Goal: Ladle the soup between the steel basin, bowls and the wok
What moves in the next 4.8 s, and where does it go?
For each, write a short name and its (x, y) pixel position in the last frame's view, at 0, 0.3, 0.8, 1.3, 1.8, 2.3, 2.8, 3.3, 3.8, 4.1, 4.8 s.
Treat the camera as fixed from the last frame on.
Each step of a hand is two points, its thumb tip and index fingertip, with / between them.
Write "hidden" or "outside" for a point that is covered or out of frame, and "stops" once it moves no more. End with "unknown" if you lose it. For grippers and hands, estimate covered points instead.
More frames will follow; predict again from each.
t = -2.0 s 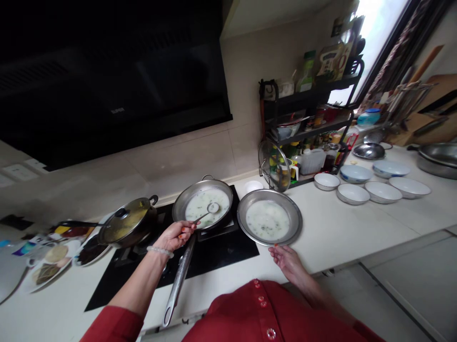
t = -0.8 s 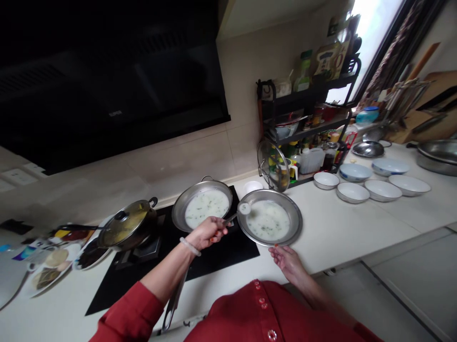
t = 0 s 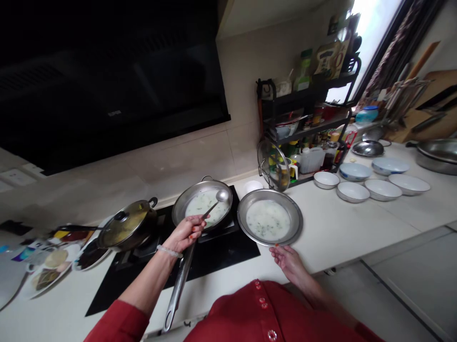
small steel ladle: (213, 207) (202, 216) (208, 216) (203, 216) (203, 217) (224, 212) (245, 220) (227, 208) (190, 220) (198, 219) (199, 217)
left hand: (204, 223)/(207, 218) (200, 227)/(199, 224) (202, 226)/(202, 223) (193, 227)/(196, 221) (193, 227)/(197, 221) (212, 226)/(215, 220) (231, 241)/(237, 241) (214, 226)/(218, 221) (189, 233)/(188, 233) (186, 230)/(190, 227) (189, 228)/(190, 223)

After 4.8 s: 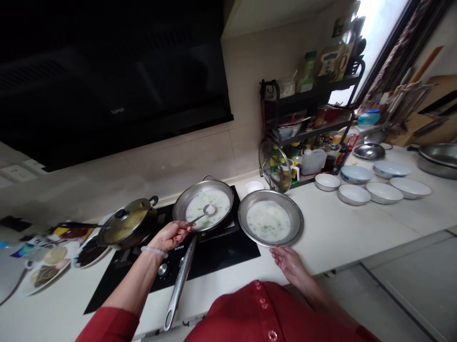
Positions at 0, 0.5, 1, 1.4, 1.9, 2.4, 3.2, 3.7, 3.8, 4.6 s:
small steel ladle: (200, 217) (222, 211) (247, 220) (236, 210) (194, 220) (205, 218) (205, 215) (217, 209) (223, 210) (245, 216)
left hand: (190, 227)/(192, 223) (210, 224)/(213, 220) (234, 243)/(239, 242) (225, 226)/(228, 223) (191, 232)/(190, 233) (189, 229)/(193, 225) (192, 226)/(196, 222) (203, 222)/(206, 218) (209, 223)/(211, 219) (237, 231)/(240, 231)

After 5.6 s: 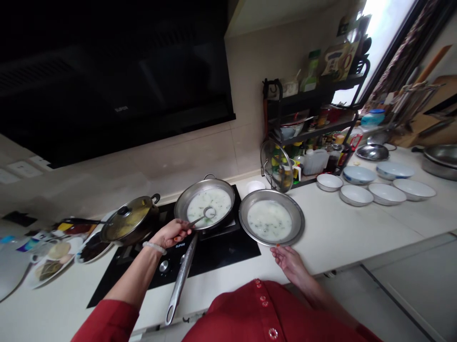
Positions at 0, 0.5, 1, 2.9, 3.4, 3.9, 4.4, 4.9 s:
small steel ladle: (200, 219) (203, 215) (207, 215) (197, 211) (204, 212) (204, 212) (208, 211) (239, 216)
left hand: (192, 228)/(192, 228) (189, 226)/(193, 221) (193, 226)/(196, 221) (201, 221)/(198, 220) (194, 221)/(195, 216) (193, 222)/(195, 217) (196, 221)/(200, 215) (230, 228)/(232, 226)

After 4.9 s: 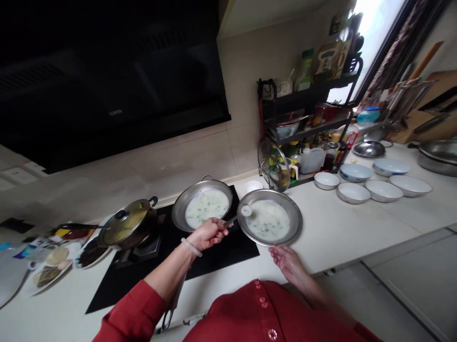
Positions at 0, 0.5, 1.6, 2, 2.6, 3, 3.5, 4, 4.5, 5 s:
small steel ladle: (236, 217) hidden (193, 224) (201, 218) (201, 216) (203, 215) (231, 216) (247, 219) (222, 202) (197, 215)

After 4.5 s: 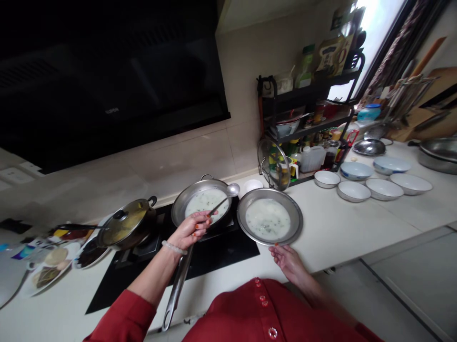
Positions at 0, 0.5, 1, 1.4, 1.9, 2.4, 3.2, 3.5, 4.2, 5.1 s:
small steel ladle: (221, 201) (196, 215) (200, 217) (199, 216) (200, 215) (201, 214) (245, 220) (229, 219) (196, 217) (198, 215)
left hand: (209, 220)/(213, 214) (195, 227)/(194, 226) (193, 226)/(194, 225) (188, 227)/(191, 222) (189, 227)/(190, 222) (190, 226)/(191, 221) (237, 235)/(239, 237) unknown

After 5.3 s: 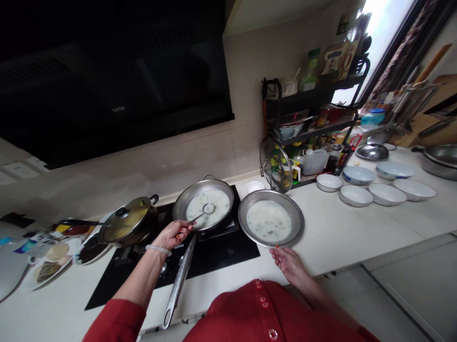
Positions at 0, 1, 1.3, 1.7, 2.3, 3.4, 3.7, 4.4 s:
small steel ladle: (200, 215) (207, 210) (229, 214) (245, 221) (210, 204) (205, 209) stops
left hand: (191, 226)/(191, 221) (195, 224)/(198, 217) (218, 226)/(222, 223) (233, 242)/(238, 241) (200, 220)/(203, 215) (195, 219)/(199, 213) stops

